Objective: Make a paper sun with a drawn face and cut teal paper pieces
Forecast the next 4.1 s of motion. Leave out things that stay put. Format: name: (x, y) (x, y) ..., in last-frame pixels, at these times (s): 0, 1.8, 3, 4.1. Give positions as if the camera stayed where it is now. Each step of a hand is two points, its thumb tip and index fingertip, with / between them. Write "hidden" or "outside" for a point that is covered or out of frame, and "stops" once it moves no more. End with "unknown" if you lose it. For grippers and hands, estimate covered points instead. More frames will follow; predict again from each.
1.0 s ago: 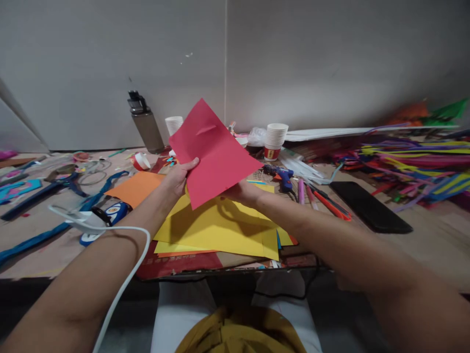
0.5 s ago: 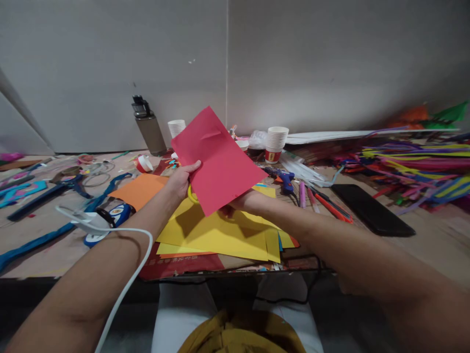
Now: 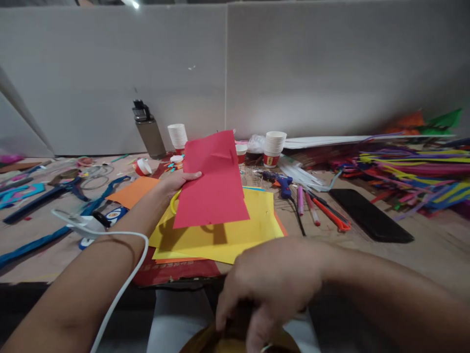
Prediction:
red paper sheet: (211, 181) (231, 230) (231, 230) (228, 223)
red and yellow scissors: (175, 201) (206, 185) (226, 183) (231, 172)
left hand: (203, 175)/(207, 169) (194, 164)/(190, 162) (221, 210)/(219, 190) (212, 180)/(208, 186)
right hand: outside (237, 169)/(235, 171) (235, 187)/(232, 177) (224, 195)/(232, 201)

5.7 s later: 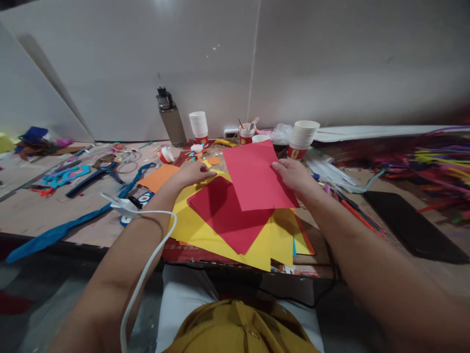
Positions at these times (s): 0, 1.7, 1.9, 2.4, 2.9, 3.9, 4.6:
red paper sheet: (258, 176) (254, 181) (248, 175) (225, 244) stops
red paper sheet: (226, 216) (208, 217) (223, 204) (237, 212) (247, 183) (244, 181) (242, 184)
left hand: (218, 176)/(207, 178) (204, 181)/(211, 178) (207, 167)/(212, 162) (227, 180)/(228, 175) (221, 153)/(221, 160) (217, 151)/(215, 156) (211, 146)/(207, 149)
right hand: (271, 165)/(269, 172) (268, 171)/(267, 168) (252, 184)/(251, 177) (242, 188)/(247, 196) unknown

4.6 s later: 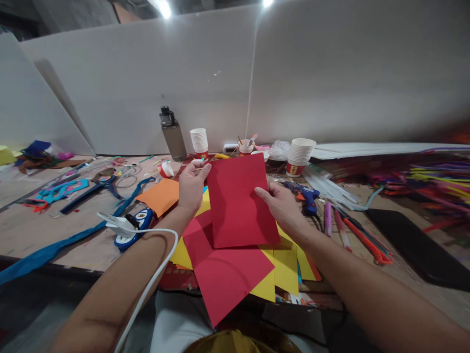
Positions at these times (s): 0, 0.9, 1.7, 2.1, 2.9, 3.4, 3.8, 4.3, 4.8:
red paper sheet: (224, 270) (224, 270) (224, 270) (224, 270) (224, 270) (223, 263) (226, 246) (232, 247) (215, 271)
red paper sheet: (242, 202) (243, 200) (234, 201) (237, 201) (237, 199) (208, 167) (218, 177) (225, 195) (231, 214)
left hand: (211, 164)/(207, 166) (206, 160)/(210, 167) (220, 173)/(219, 173) (221, 174)/(219, 174) (218, 170)/(214, 170) (185, 155)/(191, 157) (195, 163)/(199, 161) (211, 170)/(217, 168) (218, 190)/(215, 188)
right hand: (254, 189)/(252, 190) (257, 188)/(255, 191) (246, 198)/(246, 199) (248, 197)/(246, 195) (248, 195)/(245, 193) (232, 237)/(218, 230) (233, 238)/(225, 219) (245, 218)/(236, 209) (243, 205)/(247, 187)

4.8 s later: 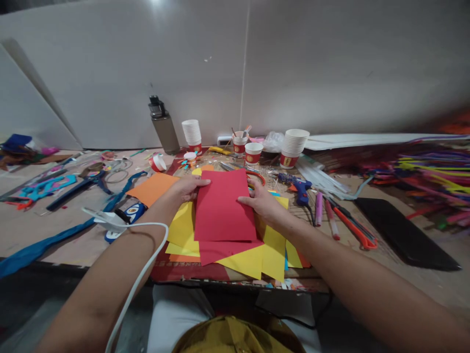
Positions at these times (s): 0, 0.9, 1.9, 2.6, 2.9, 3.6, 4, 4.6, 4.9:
red paper sheet: (224, 206) (225, 223) (226, 225) (227, 226) (227, 226) (220, 225) (221, 215) (221, 210) (220, 206)
left hand: (212, 182)/(208, 180) (203, 198)/(200, 189) (220, 203)/(221, 202) (220, 203)/(220, 202) (220, 203)/(220, 202) (220, 203)/(221, 202) (220, 202)/(219, 202) (215, 202)/(217, 202) (211, 206)/(215, 205)
right hand: (236, 197)/(240, 179) (235, 212)/(233, 197) (239, 204)/(234, 198) (238, 219)/(236, 208) (233, 224)/(231, 203) (239, 255)/(226, 236) (239, 226)/(238, 232) (233, 214)/(240, 216) (230, 214)/(243, 211)

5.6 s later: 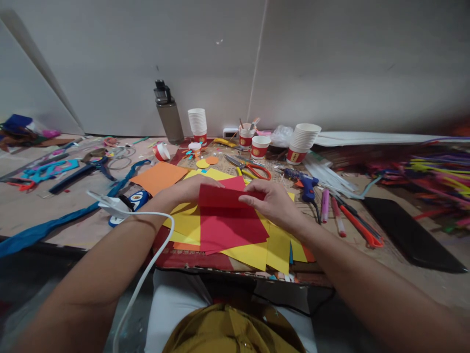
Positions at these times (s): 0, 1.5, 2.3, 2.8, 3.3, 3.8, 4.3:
red paper sheet: (226, 195) (231, 216) (224, 214) (225, 197) (229, 185) (232, 179) (230, 179)
red and yellow scissors: (250, 169) (242, 161) (245, 166) stops
right hand: (239, 199)/(243, 202) (247, 170)/(250, 164) (236, 241)/(230, 233) (238, 195)/(238, 199) (238, 173)/(251, 179) (269, 161)/(265, 168) (298, 188)/(313, 185)

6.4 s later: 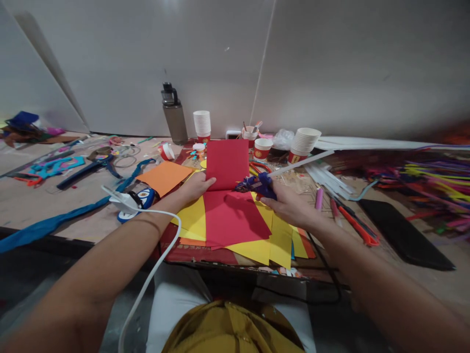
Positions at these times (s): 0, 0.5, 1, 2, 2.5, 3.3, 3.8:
red paper sheet: (227, 165) (227, 165) (239, 210) (242, 216) stops
blue hot glue gun: (260, 183) (271, 180) (324, 163) (291, 164) (288, 166) (281, 169) (272, 174)
left hand: (216, 179)/(213, 182) (217, 180)/(215, 181) (211, 215)/(225, 202) (227, 176)/(227, 175) (261, 163)/(258, 170) (268, 171)/(261, 170) (259, 171)/(254, 174)
right hand: (260, 197)/(257, 188) (269, 194)/(268, 186) (309, 176)/(317, 167) (276, 177)/(279, 169) (278, 181)/(282, 175) (280, 179)/(272, 185) (272, 185)/(269, 201)

